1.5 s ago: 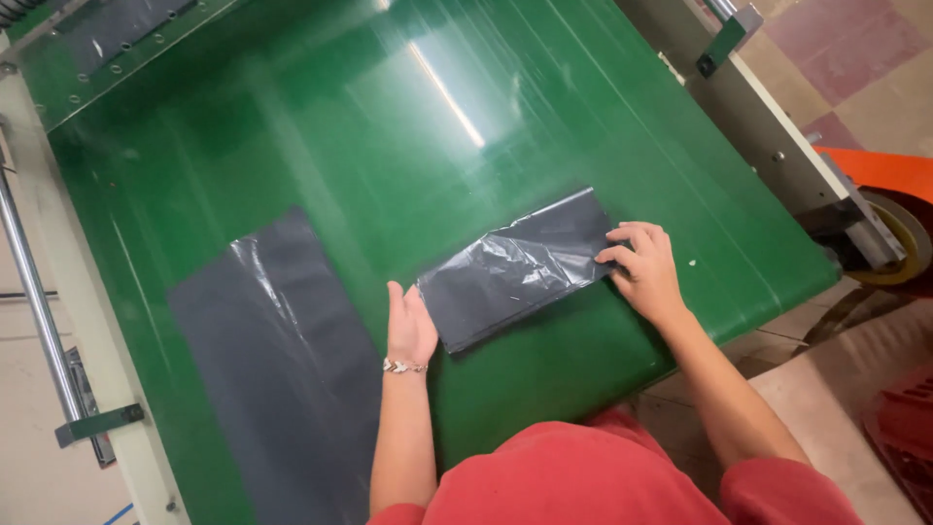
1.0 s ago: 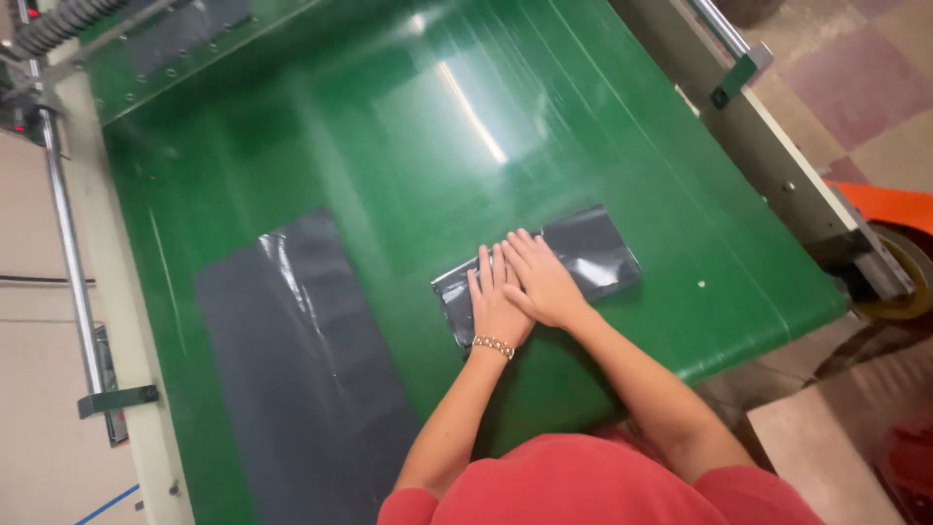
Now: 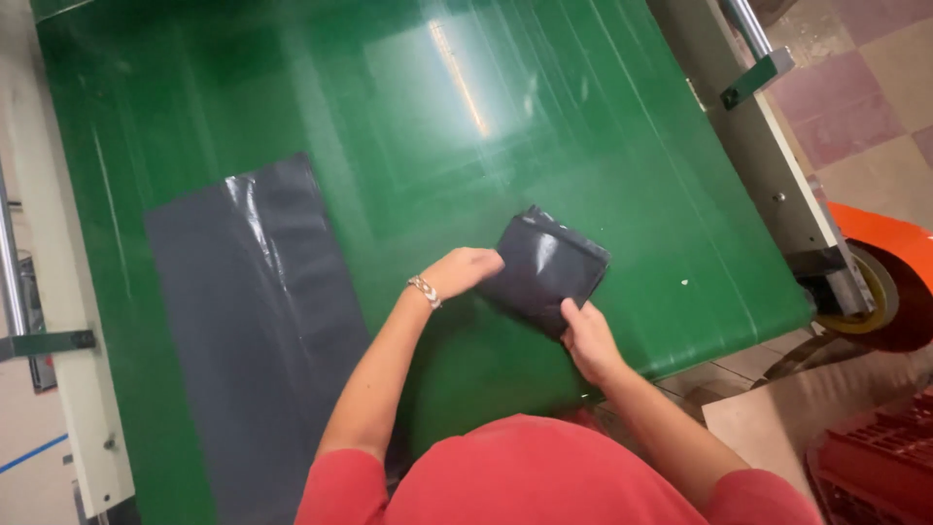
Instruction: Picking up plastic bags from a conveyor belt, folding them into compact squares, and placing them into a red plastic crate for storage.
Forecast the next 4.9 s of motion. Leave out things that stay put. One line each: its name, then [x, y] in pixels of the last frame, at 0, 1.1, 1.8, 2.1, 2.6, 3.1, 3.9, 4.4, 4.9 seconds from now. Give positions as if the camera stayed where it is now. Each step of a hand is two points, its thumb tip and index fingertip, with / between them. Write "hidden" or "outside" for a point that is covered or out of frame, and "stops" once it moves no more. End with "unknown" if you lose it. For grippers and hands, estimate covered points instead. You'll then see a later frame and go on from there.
black plastic bag: [262, 335] [238, 347] [271, 272] [280, 252] [276, 254] [258, 298] [264, 329] [319, 312] [324, 313]
left hand: [493, 251]/[492, 269] [274, 510]/[276, 489] [137, 252]/[125, 245] [159, 215]/[153, 213] [180, 237]/[197, 239] [152, 302]/[170, 291] [266, 413]/[263, 408] [268, 321]/[261, 328] [284, 329]/[262, 330]
right hand: [566, 304]/[557, 308] [386, 477]/[340, 475] [287, 217]/[284, 200] [262, 179]/[281, 149] [288, 174]/[292, 158] [298, 305]/[284, 310] [263, 414]/[252, 404] [350, 320]/[347, 321] [334, 331]/[350, 314]

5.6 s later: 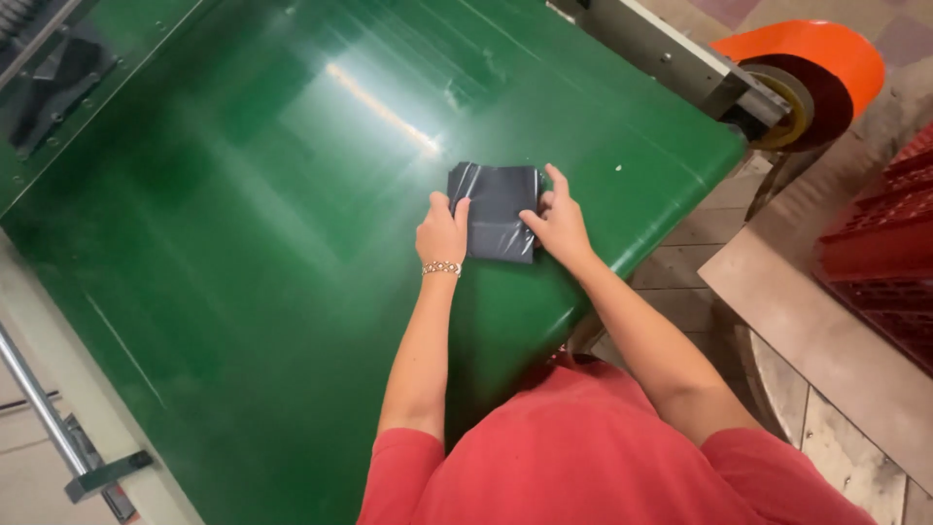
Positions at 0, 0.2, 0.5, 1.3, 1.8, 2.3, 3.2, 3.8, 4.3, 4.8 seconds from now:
black plastic bag: [494, 216] [493, 214] [498, 211] [541, 268] outside outside outside hidden hidden hidden
black plastic bag: [494, 213] [493, 211] [497, 208] [543, 271] outside outside outside hidden hidden hidden
left hand: [467, 199]/[448, 208] [464, 200]/[446, 209] [473, 212]/[443, 201] [527, 272]/[523, 249] [740, 390]/[742, 355] [715, 382]/[711, 373] [719, 376]/[715, 367] [694, 436]/[694, 438] [541, 463]/[538, 466] [444, 506]/[442, 499]
right hand: [523, 215]/[548, 166] [522, 215]/[543, 167] [475, 253]/[474, 207] [556, 276]/[578, 210] outside outside outside outside [894, 262]/[903, 249] [470, 425]/[462, 401]

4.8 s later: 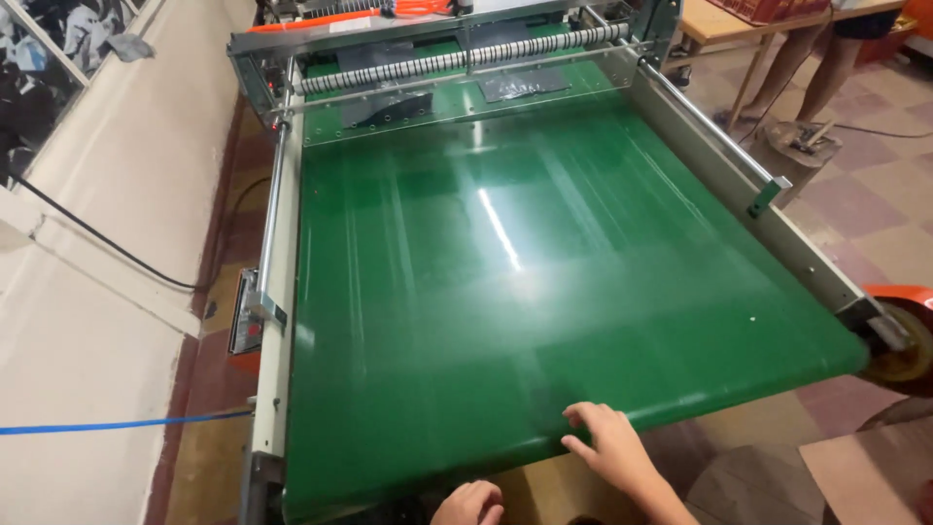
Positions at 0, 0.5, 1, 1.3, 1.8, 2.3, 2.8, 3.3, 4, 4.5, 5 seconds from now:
black plastic bag: [520, 82] [520, 82] [520, 82] [520, 82] [520, 82] [520, 82] [640, 283] [639, 277] [610, 292] [609, 281] [609, 310]
left hand: [498, 508]/[500, 500] [492, 492]/[492, 487] [558, 440]/[553, 434] [594, 414]/[588, 410] [625, 438]/[618, 424] [646, 440]/[665, 392] [671, 405]/[664, 401] [610, 324]/[605, 319] [552, 240]/[539, 233] [553, 247]/[586, 260] [532, 306]/[532, 303]
right hand: [567, 440]/[569, 417] [573, 425]/[575, 402] [652, 387]/[656, 372] [695, 378]/[699, 368] [716, 367]/[729, 349] [734, 338]/[764, 323] [752, 366]/[781, 370] [784, 284]/[729, 309] [631, 242]/[642, 215] [644, 234]/[645, 223] [686, 316]/[681, 309]

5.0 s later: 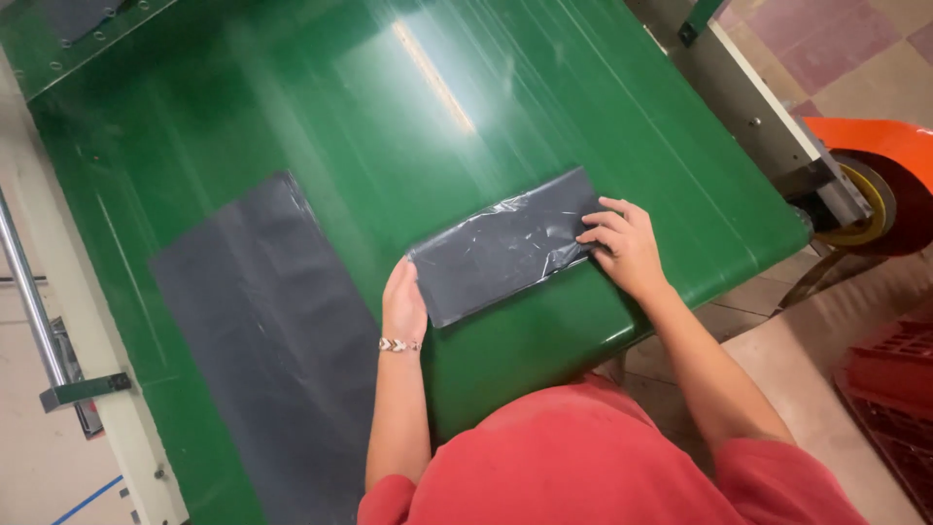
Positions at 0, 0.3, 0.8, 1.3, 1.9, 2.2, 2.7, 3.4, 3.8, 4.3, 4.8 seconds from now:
black plastic bag: [504, 245] [510, 243] [504, 249] [524, 277] [540, 254] [534, 250] stops
black plastic bag: [270, 350] [270, 350] [270, 350] [270, 350] [270, 350] [263, 371] [247, 385] [253, 282] [245, 281] [226, 303] [227, 335]
left hand: [409, 268]/[412, 258] [486, 257]/[469, 227] [483, 317]/[452, 276] [502, 284]/[510, 294] [500, 271]/[479, 259] [369, 388]/[342, 377] [334, 422]/[325, 394] [210, 333]/[214, 335] [192, 345]/[180, 350] [160, 310]/[215, 287] [190, 343]/[158, 338]
right hand: [591, 242]/[583, 239] [514, 267]/[508, 221] [547, 230]/[557, 179] [537, 329]/[537, 329] [578, 275]/[587, 270] [478, 424]/[441, 406] [377, 467]/[380, 458] [240, 193]/[260, 180] [275, 206]/[270, 170] [257, 245]/[243, 236] [285, 337]/[278, 319]

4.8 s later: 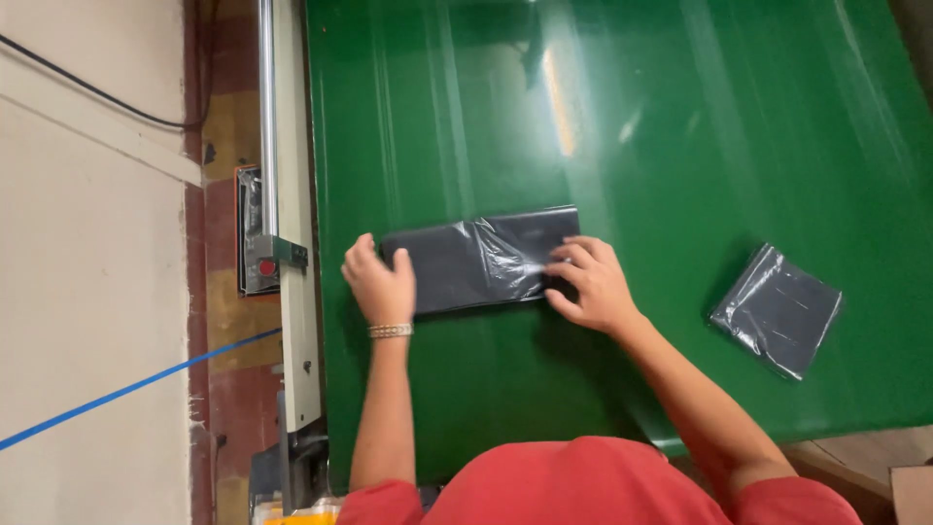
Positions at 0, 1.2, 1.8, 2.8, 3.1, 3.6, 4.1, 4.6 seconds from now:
black plastic bag: [777, 311] [777, 311] [777, 311] [783, 301] [774, 300] [774, 294] [929, 398] outside
black plastic bag: [481, 260] [506, 310] [519, 281] [789, 300] [782, 299] [777, 292] [921, 395] outside
left hand: [407, 249]/[381, 231] [480, 297]/[490, 323] [495, 268]/[474, 271] [774, 277]/[743, 280] [770, 281]/[745, 280] [766, 285]/[753, 256] outside outside
right hand: [542, 286]/[541, 266] [515, 367]/[506, 356] [545, 299]/[538, 298] [836, 331]/[898, 305] [829, 336]/[882, 304] [772, 335]/[818, 293] outside outside

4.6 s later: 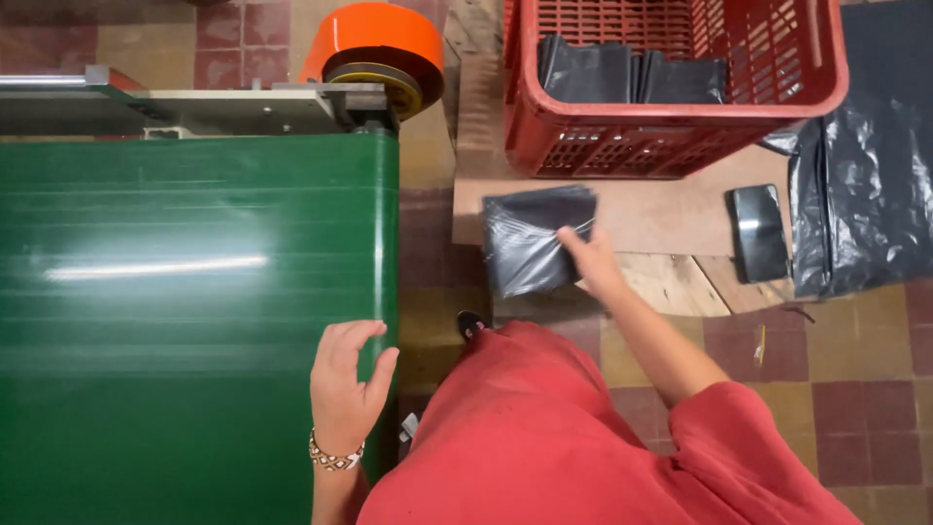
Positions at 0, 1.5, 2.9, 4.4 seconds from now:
left hand: [391, 347]/[377, 327] outside outside outside
right hand: [559, 229]/[559, 225] outside unknown

